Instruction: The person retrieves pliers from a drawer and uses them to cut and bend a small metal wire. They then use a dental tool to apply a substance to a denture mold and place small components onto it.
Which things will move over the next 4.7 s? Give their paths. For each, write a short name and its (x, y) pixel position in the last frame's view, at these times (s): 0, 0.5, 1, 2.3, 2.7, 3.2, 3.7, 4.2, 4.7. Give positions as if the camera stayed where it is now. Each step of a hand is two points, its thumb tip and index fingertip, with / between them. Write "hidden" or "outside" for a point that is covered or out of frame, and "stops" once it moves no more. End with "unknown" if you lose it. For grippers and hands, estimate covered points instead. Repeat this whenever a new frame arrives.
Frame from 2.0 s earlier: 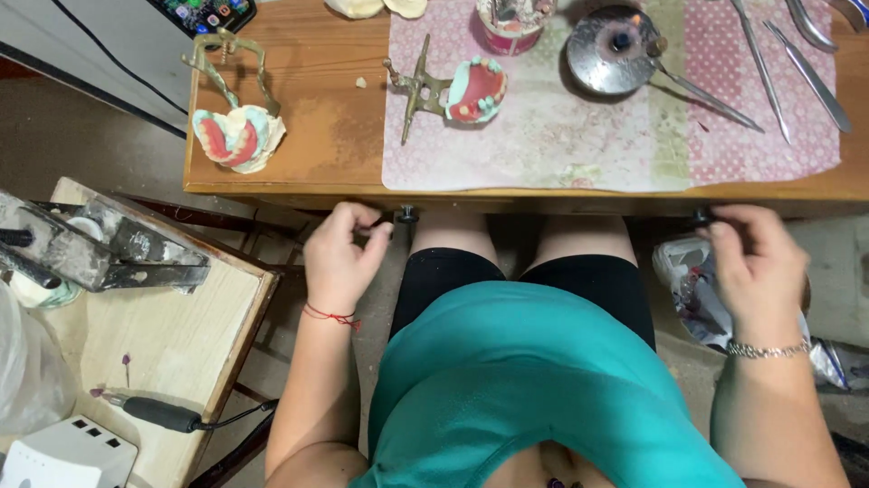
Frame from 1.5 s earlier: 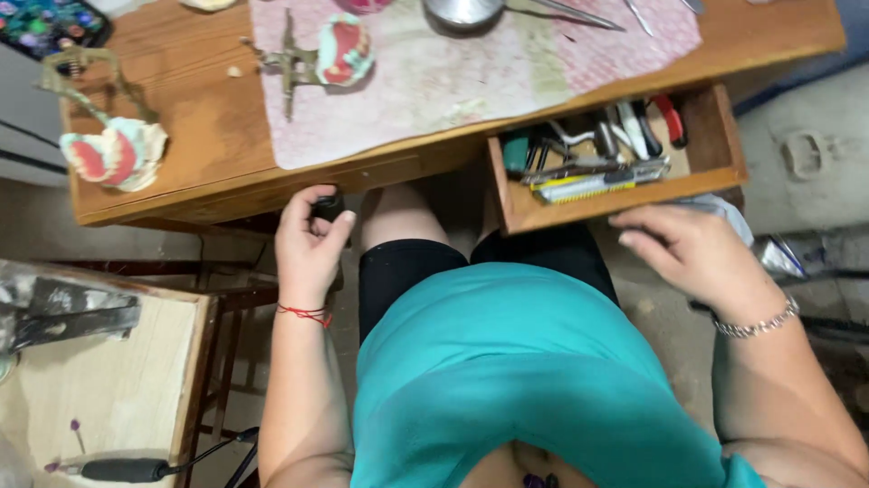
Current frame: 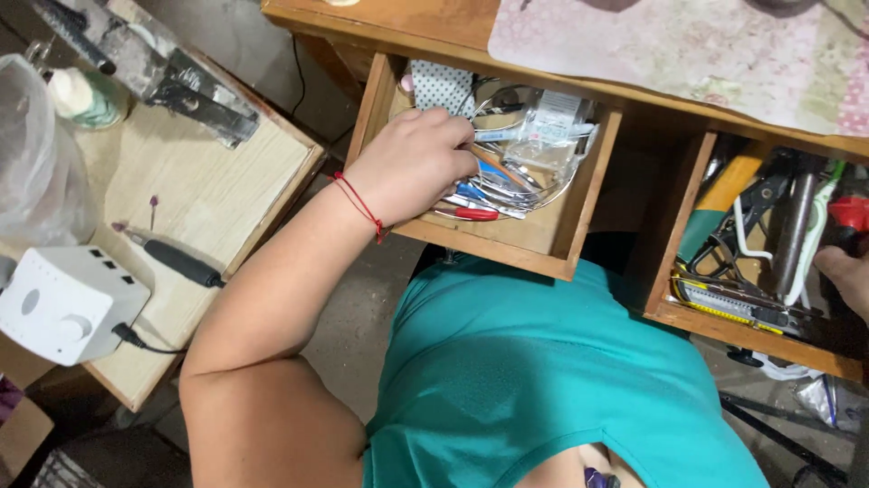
red and black cutting pliers: (850, 214) hidden hidden (631, 171) (587, 213) (608, 188) (631, 148) (631, 146) (637, 137)
coil of thin metal wire: (523, 149) (519, 143) (427, 101) (507, 156) (490, 191) (545, 220) (540, 186) (537, 191) (544, 187)
left hand: (457, 181)/(459, 172) (486, 192)/(478, 185) (320, 98)/(346, 92) (530, 210)/(517, 170) (485, 198)/(489, 194) (517, 243)/(496, 251) (500, 161)/(535, 161) (527, 175)/(543, 165) (540, 189)/(536, 168)

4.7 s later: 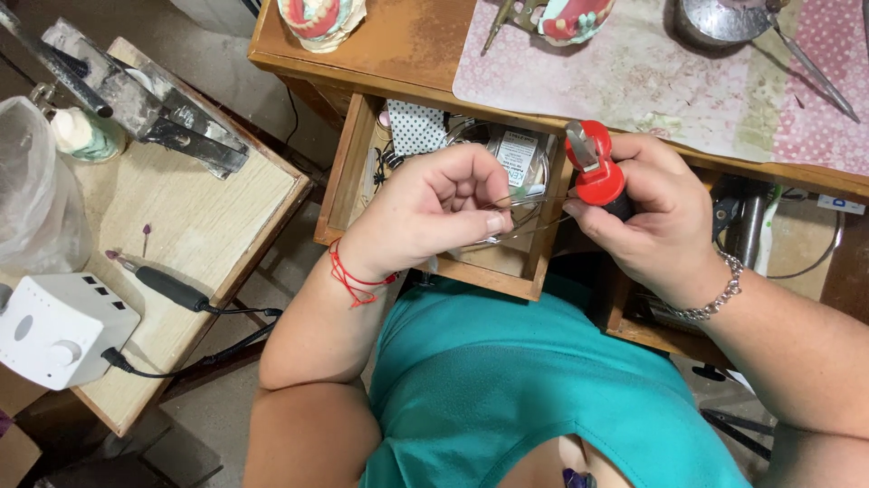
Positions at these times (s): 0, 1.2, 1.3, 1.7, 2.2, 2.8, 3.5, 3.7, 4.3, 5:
red and black cutting pliers: (596, 172) (561, 196) (551, 207) (545, 206) (542, 209) (542, 210) (543, 210) (541, 210) (543, 228) (540, 236)
coil of thin metal wire: (516, 217) (460, 183) (455, 158) (430, 150) (415, 156) (417, 157) (416, 155) (416, 154) (405, 162) (414, 172)
left hand: (507, 221)/(503, 202) (453, 200)/(463, 159) (468, 205)/(477, 160) (490, 213)/(509, 174) (495, 211)/(515, 178) (497, 213)/(515, 178) (497, 212)/(517, 181) (490, 214)/(516, 178) (501, 225)/(513, 213) (501, 230)/(501, 239)
right hand: (571, 202)/(583, 185) (562, 232)/(556, 214) (570, 243)/(550, 228) (575, 246)/(538, 230) (565, 243)/(549, 236) (574, 243)/(552, 238) (572, 244)/(551, 240) (568, 244)/(548, 244) (563, 246)/(543, 189) (559, 239)/(548, 207)

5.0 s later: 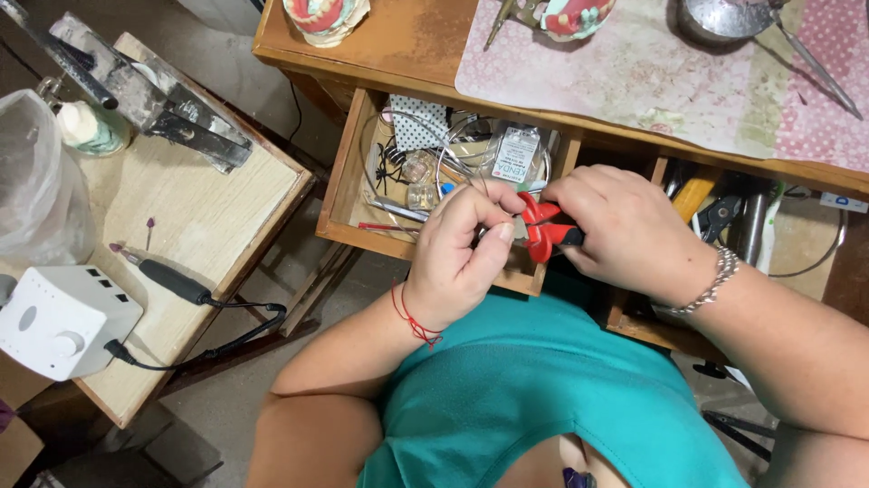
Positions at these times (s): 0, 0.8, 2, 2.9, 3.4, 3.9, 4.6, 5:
wooden drawer with wires and pens: (445, 192) (473, 189) outside stops
red and black cutting pliers: (543, 229) (807, 271) hidden hidden hidden hidden hidden hidden
coil of thin metal wire: (418, 163) (504, 176) hidden hidden hidden hidden hidden hidden
left hand: (504, 220)/(504, 230) (470, 248)/(460, 249) (435, 121)/(434, 133) (444, 108)/(447, 114) (511, 26)/(521, 26) (540, 64)/(536, 61) (558, 60)/(558, 56) (593, 40)/(604, 37)
right hand: (562, 233)/(552, 200) (788, 318)/(839, 259) (836, 145)/outside outside outside/(798, 97) (664, 68)/(681, 59) (608, 83)/(615, 69) (591, 79)/(598, 69)

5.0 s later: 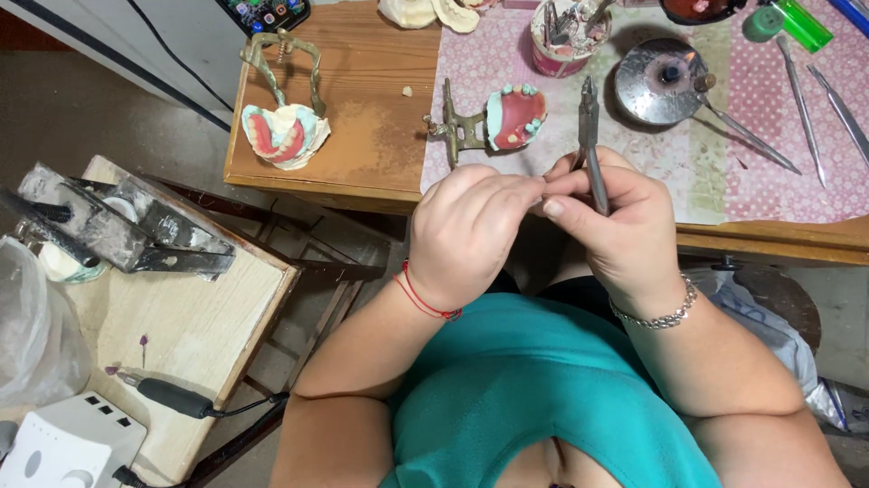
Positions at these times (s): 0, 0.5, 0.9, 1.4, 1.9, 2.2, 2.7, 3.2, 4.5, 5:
short piece of metal wire: (542, 194) (557, 219) (554, 243) (532, 232) (529, 236) (534, 236) (540, 244) (547, 254) (550, 265) (549, 267)
steel bending pliers: (591, 146) (624, 177) (608, 210) (555, 243) (553, 247) (558, 248) (560, 251) (557, 259) (559, 269) (562, 272)
left hand: (537, 192)/(547, 185) (518, 219)/(524, 194) (553, 250)/(546, 240) (523, 239)/(515, 234) (532, 245)/(521, 239) (533, 244)/(528, 234) (532, 246)/(532, 240) (541, 256)/(540, 250) (546, 267)/(548, 262) (543, 266)/(545, 263)
right hand: (543, 204)/(548, 191) (562, 221)/(575, 212) (548, 244)/(559, 237) (544, 245)/(527, 249) (550, 245)/(537, 256) (558, 242)/(539, 260) (552, 251)/(538, 275) (544, 238)/(549, 261) (543, 248)/(550, 269) (544, 249)/(553, 288)

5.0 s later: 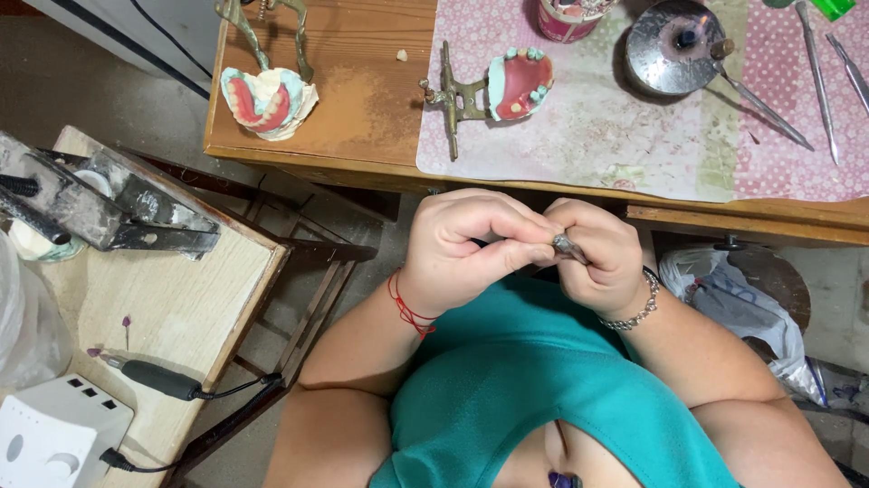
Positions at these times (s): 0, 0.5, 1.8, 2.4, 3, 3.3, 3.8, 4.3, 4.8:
short piece of metal wire: (555, 244) (533, 223) (525, 193) (521, 195) (521, 193) (511, 193) (526, 195) (525, 193) (524, 211)
steel bending pliers: (570, 249) (581, 216) (551, 216) (546, 220) (549, 217) (549, 214) (552, 217) (550, 214) (550, 233)
left hand: (551, 242)/(553, 239) (529, 223)/(534, 216) (519, 201)/(511, 198) (519, 201)/(511, 201) (518, 201)/(511, 192) (526, 213)/(524, 182) (523, 200)/(523, 183) (520, 195)/(520, 182) (528, 222)/(534, 200)
right hand: (548, 226)/(557, 267) (549, 223)/(568, 239) (541, 267)/(510, 235) (546, 261)/(512, 240) (552, 249)/(520, 243) (552, 239)/(522, 235) (554, 237)/(522, 235) (554, 237)/(522, 232) (547, 254)/(517, 262)

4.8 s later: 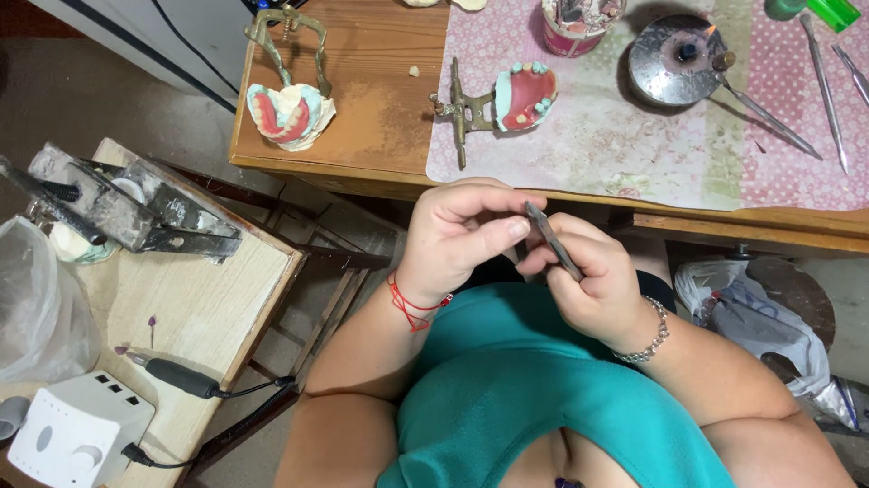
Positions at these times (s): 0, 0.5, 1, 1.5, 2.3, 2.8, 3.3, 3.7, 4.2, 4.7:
short piece of metal wire: (525, 217) (534, 253) (522, 221) (534, 218) (547, 210) (568, 226) (541, 149) (531, 106) stops
steel bending pliers: (551, 239) (554, 270) (548, 244) (554, 240) (736, 171) (749, 163) stops
left hand: (529, 227)/(535, 206) (532, 259)/(533, 241) (515, 222)/(517, 218) (524, 219)/(525, 220) (533, 209)/(538, 205) (560, 205)/(563, 214) (539, 144)/(530, 146) (522, 99)/(511, 102) stops
right hand: (549, 259)/(519, 267) (539, 292)/(532, 318) (544, 271)/(522, 283) (549, 259)/(525, 268) (722, 176)/(749, 180) (569, 240)/(573, 218) (542, 156)/(548, 159) (546, 120)/(556, 63) (545, 109)/(548, 59) (548, 104)/(547, 62)

